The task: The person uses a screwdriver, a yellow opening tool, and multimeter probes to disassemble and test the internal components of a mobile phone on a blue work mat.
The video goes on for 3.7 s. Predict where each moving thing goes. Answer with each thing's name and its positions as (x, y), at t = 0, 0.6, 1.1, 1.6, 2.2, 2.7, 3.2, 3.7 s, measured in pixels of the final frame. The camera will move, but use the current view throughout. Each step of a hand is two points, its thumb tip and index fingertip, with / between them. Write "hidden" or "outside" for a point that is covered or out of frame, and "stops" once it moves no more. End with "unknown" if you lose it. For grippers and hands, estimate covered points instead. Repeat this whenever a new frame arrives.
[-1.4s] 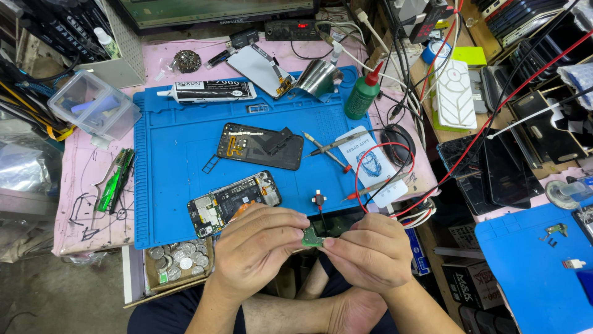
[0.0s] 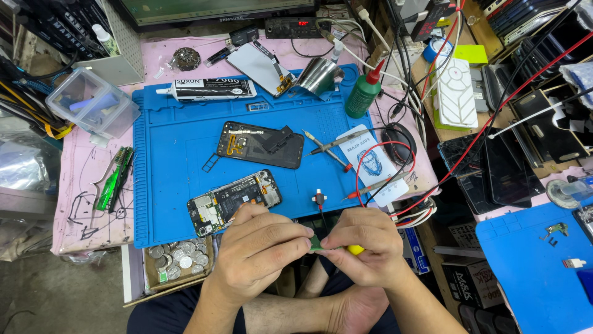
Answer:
small green circuit board: (315, 244) (317, 242) (323, 241) (309, 220) (303, 198) stops
yellow-handled screwdriver tool: (355, 249) (355, 248) (356, 241) (348, 231) (335, 212) (341, 209) (353, 236) (250, 214)
opened phone with exposed battery: (234, 201) (234, 201) (234, 201) (234, 201) (238, 201) (227, 202) (212, 198) (212, 198)
left hand: (304, 247)/(306, 241) (305, 245)/(306, 239) (303, 242)/(306, 236) (287, 228)/(293, 215) (252, 226)/(228, 178) (237, 222)/(219, 179) (266, 247)/(256, 201) (250, 232)/(249, 224)
right hand: (319, 249)/(328, 242) (319, 250)/(328, 240) (317, 247)/(331, 224) (315, 235)/(317, 216) (309, 208)/(310, 197) (312, 209)/(316, 188) (349, 202)/(346, 209) (320, 238)/(331, 232)

